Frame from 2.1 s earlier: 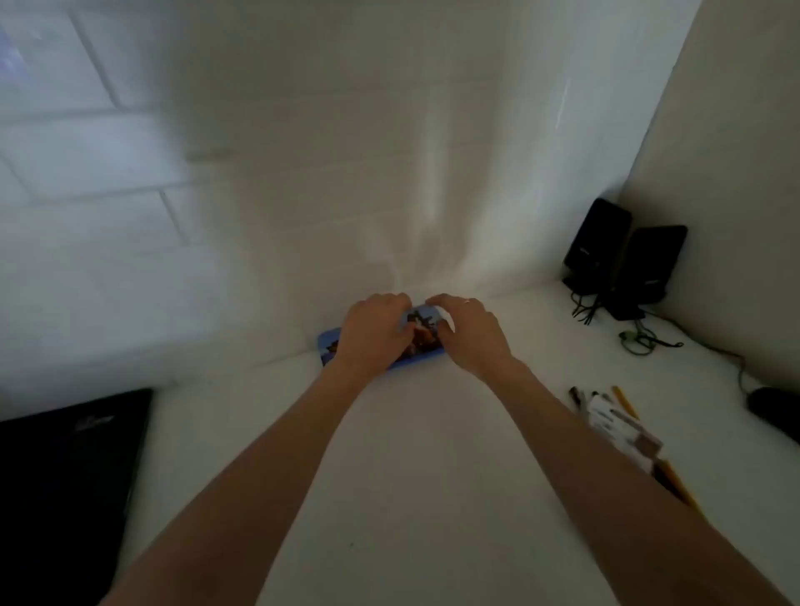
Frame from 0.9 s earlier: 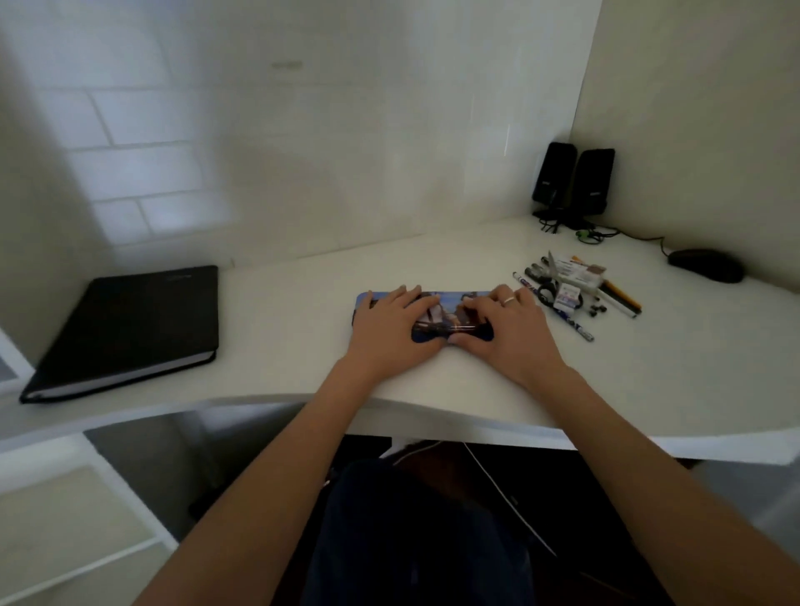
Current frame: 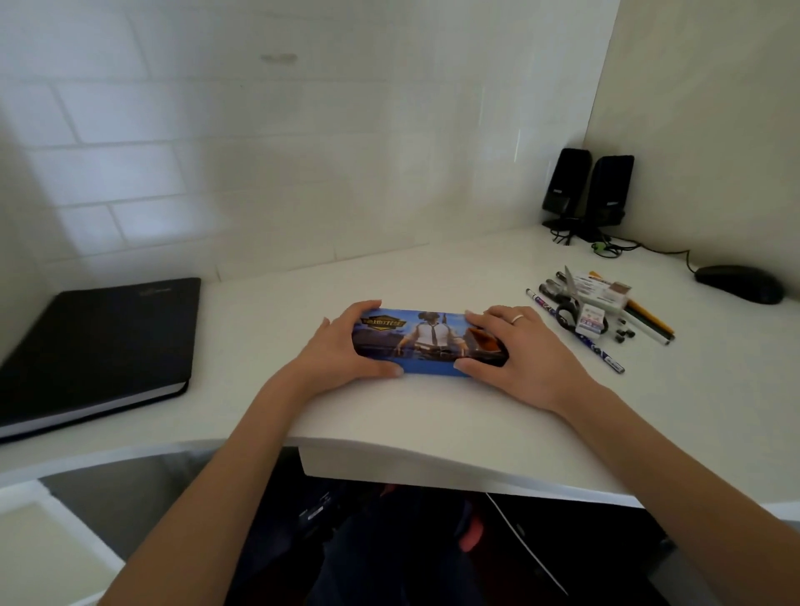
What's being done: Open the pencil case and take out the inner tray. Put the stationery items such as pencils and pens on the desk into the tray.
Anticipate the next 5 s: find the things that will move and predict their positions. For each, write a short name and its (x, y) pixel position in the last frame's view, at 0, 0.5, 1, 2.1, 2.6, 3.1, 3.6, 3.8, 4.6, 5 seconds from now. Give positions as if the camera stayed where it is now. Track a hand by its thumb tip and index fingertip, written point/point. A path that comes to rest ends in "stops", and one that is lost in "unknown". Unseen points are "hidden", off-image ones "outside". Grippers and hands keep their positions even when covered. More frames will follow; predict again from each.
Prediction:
blue pencil case: (429, 341) (445, 330) (441, 320) (421, 309) (440, 296) (471, 266) (437, 270) stops
blue inner tray: hidden (444, 341) (444, 341) (423, 320) (437, 296) (457, 290) (455, 324) (458, 327) (473, 333) (461, 338)
black-handled scissors with label: (580, 311) (580, 311) (580, 311) (580, 311) (580, 311) (580, 311) (580, 311) (580, 311) (594, 290) (541, 314)
left hand: (404, 371)/(385, 304) (406, 376)/(372, 293) (398, 371)/(348, 292) (399, 359)/(375, 314) (407, 335)/(386, 306) (406, 302)/(404, 282) (391, 284)/(400, 279) (408, 297)/(410, 276) (439, 310)/(444, 304) (439, 314)/(442, 307)
right hand: (460, 361)/(466, 311) (527, 288)/(544, 288) (497, 293)/(520, 287) (424, 340)/(424, 331) (450, 312)/(445, 301) (461, 309)/(453, 302) (462, 342)/(453, 336) (481, 305)/(474, 307) (575, 293)/(576, 277) (541, 298)/(534, 297)

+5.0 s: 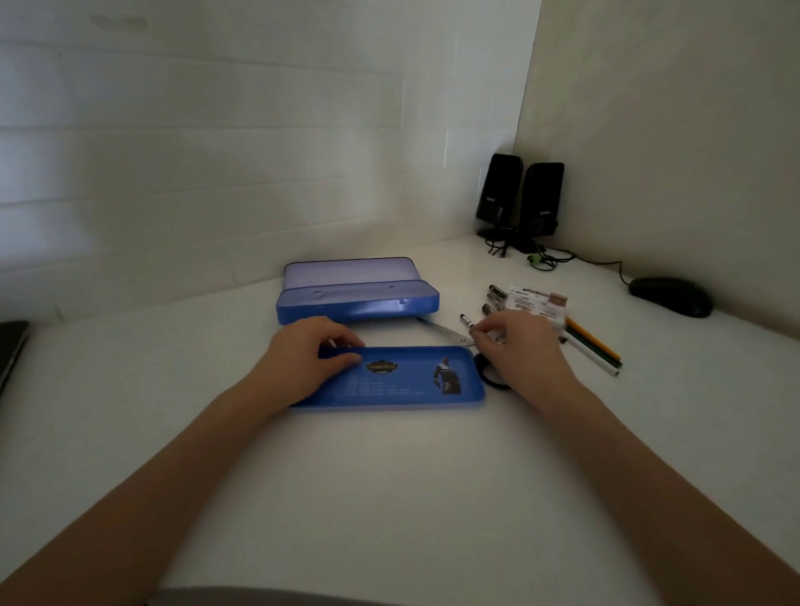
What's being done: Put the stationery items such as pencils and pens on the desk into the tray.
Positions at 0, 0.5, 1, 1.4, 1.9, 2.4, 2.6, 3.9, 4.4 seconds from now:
blue inner tray: (389, 379) (369, 413) (378, 406) (378, 406) (380, 408) (378, 408) (379, 405) (397, 396) (403, 398)
white eraser pack: (536, 306) (536, 306) (523, 299) (516, 251) (492, 275) (462, 305) stops
yellow pencil: (580, 330) (580, 330) (580, 330) (580, 330) (580, 330) (580, 330) (580, 330) (580, 330) (590, 314)
left hand: (359, 354)/(362, 344) (362, 371)/(364, 372) (368, 362)/(368, 364) (367, 364)/(370, 338) (368, 365)/(369, 357) (369, 362)/(369, 357) (370, 363)/(369, 358) (370, 360)/(374, 358) (374, 360)/(378, 359)
right hand: (478, 327)/(470, 325) (450, 315)/(448, 301) (504, 305)/(516, 291) (518, 264)/(526, 254) (434, 306)/(427, 277) (461, 296)/(443, 275) (530, 283)/(521, 278) (568, 317)/(570, 316) (608, 330)/(603, 319)

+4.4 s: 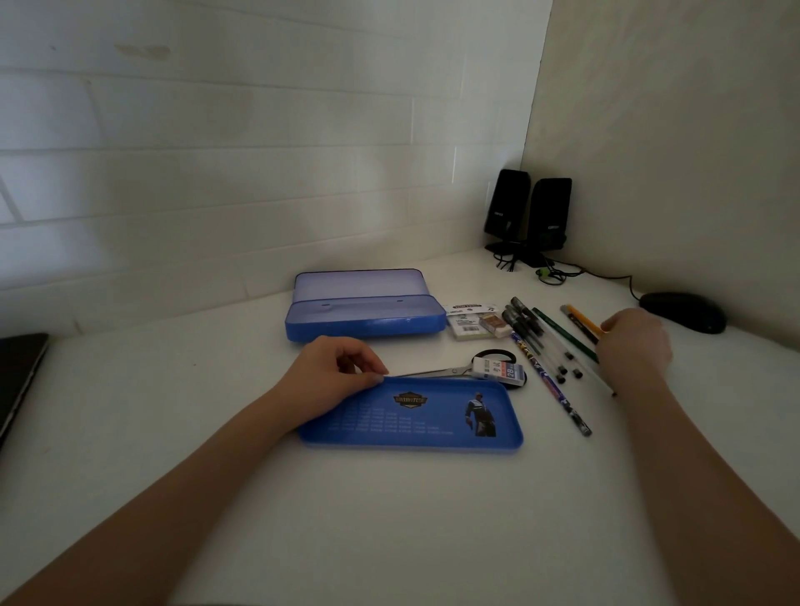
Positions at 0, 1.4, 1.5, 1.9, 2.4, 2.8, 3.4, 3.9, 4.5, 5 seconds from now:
yellow pencil: (600, 332) (402, 385) (407, 386) (421, 389) (424, 386) (415, 390) (397, 394) stops
black pencil: (582, 329) (582, 329) (582, 329) (558, 329) (546, 307) (472, 334) (388, 396) (398, 396) (407, 396) (407, 396)
green pencil: (571, 339) (571, 339) (571, 339) (571, 339) (571, 339) (571, 339) (571, 339) (571, 339) (548, 328) (554, 333)
left hand: (383, 375)/(387, 374) (373, 383)/(384, 364) (373, 381)/(386, 364) (379, 380)/(391, 367) (387, 380)/(396, 367) (364, 387)/(382, 364) (355, 375)/(362, 356) (356, 392)/(365, 368) stops
right hand: (619, 346)/(613, 335) (420, 337)/(434, 343) (497, 298)/(499, 304) (564, 335)/(565, 333) (538, 300)/(534, 296) (461, 328)/(451, 323) (394, 390)/(403, 387) (403, 370)/(416, 367) (553, 331)/(562, 336) (570, 343)/(568, 339)

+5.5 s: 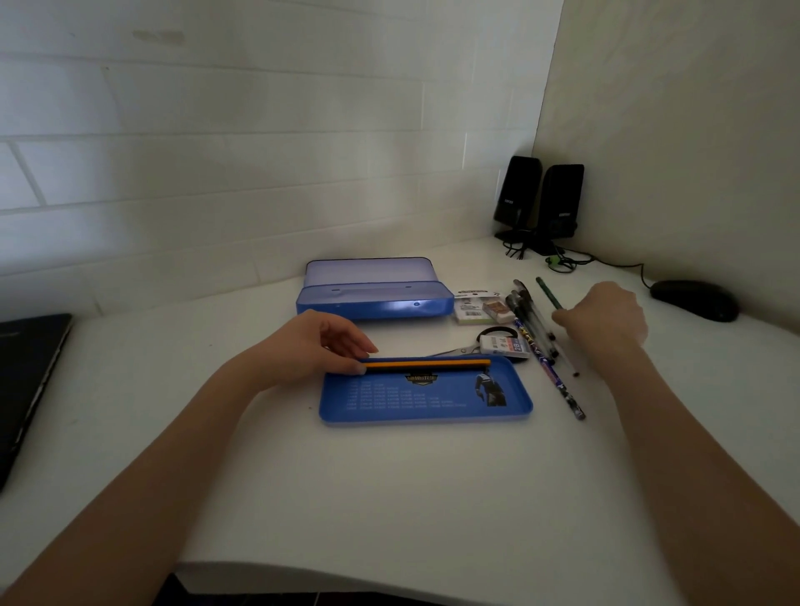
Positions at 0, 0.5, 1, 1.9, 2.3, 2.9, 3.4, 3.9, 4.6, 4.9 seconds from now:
green pencil: (562, 311) (418, 370) (386, 374) (415, 373) stops
white pencil: (554, 339) (554, 339) (554, 339) (550, 339) (555, 339) (560, 333) (535, 302) (434, 370) (418, 378) (420, 377)
left hand: (366, 372)/(375, 353) (364, 371)/(374, 351) (365, 372)/(374, 354) (367, 374)/(385, 360) (367, 376)/(390, 365) stops
right hand: (557, 314)/(579, 322) (426, 365)/(432, 365) (395, 376)/(415, 373) (553, 346)/(564, 345) (552, 345)/(568, 349) (546, 337)/(577, 341) (539, 289)/(555, 319) (452, 361)/(475, 364) (424, 345)/(450, 349) (520, 324)/(527, 324)

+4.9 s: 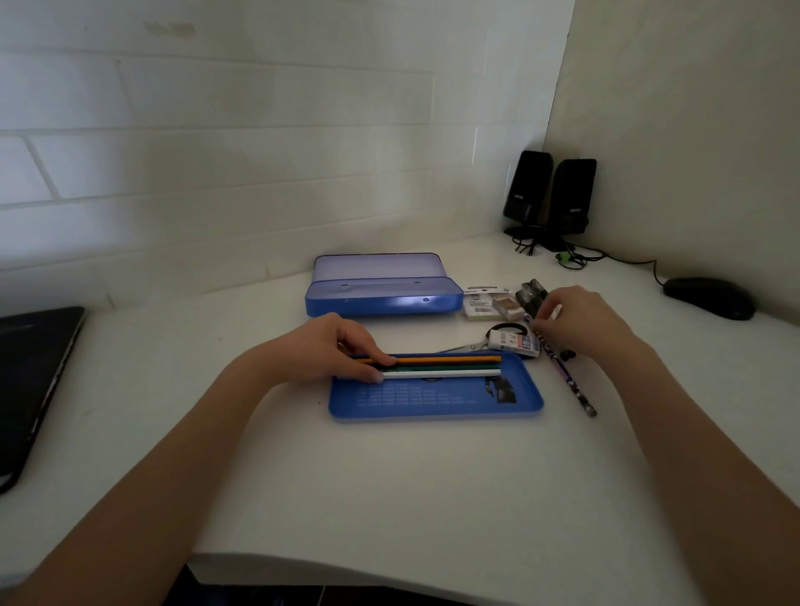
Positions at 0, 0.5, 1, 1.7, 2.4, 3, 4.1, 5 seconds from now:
purple patterned pencil: (559, 364) (572, 370) (512, 312) (428, 383) (413, 381) (429, 380) (422, 383) (422, 383)
clear pen with black grip: hidden hidden hidden (552, 324) (552, 324) (552, 326) (453, 322) (407, 381)
left hand: (385, 379)/(399, 361) (384, 379)/(401, 360) (385, 379)/(401, 360) (384, 376)/(401, 360) (384, 384)/(397, 363) (385, 381)/(401, 357) (383, 331)/(389, 295) (386, 374)/(405, 343)
right hand: (530, 321)/(537, 321) (528, 333)/(553, 321) (486, 303)/(483, 302) (416, 383)/(414, 381) (394, 385)/(400, 369) (515, 296)/(525, 295) (452, 325)/(455, 335) (408, 384)/(420, 374)

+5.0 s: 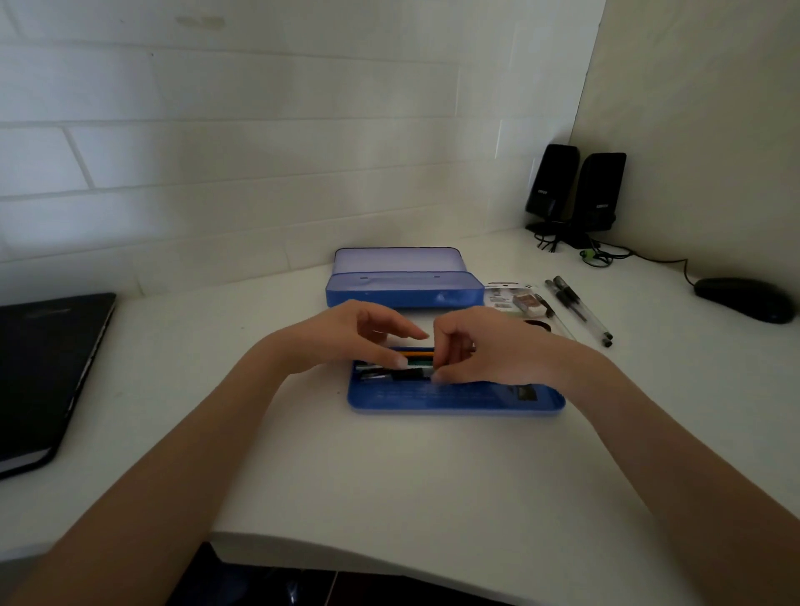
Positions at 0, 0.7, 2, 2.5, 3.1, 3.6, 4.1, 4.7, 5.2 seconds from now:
clear pen with black grip: (584, 309) (581, 305) (438, 374) (430, 389) stops
clear pen with black grip: (578, 314) (578, 314) (578, 314) (578, 314) (561, 316) (566, 298) (457, 341) (427, 386) (430, 389)
left hand: (404, 366)/(424, 337) (404, 378)/(425, 348) (402, 331)/(420, 331) (395, 386)/(427, 347) (400, 362)/(426, 347) (399, 361)/(427, 348) (398, 319)/(421, 331) (390, 391)/(426, 347) (397, 380)/(427, 345)
right hand: (427, 378)/(439, 368) (577, 308)/(588, 302) (453, 365)/(451, 367) (427, 379)/(455, 367) (553, 311)/(568, 316) (557, 290)/(570, 308) (463, 335)/(486, 345) (422, 397)/(460, 377) (550, 298)/(574, 309)

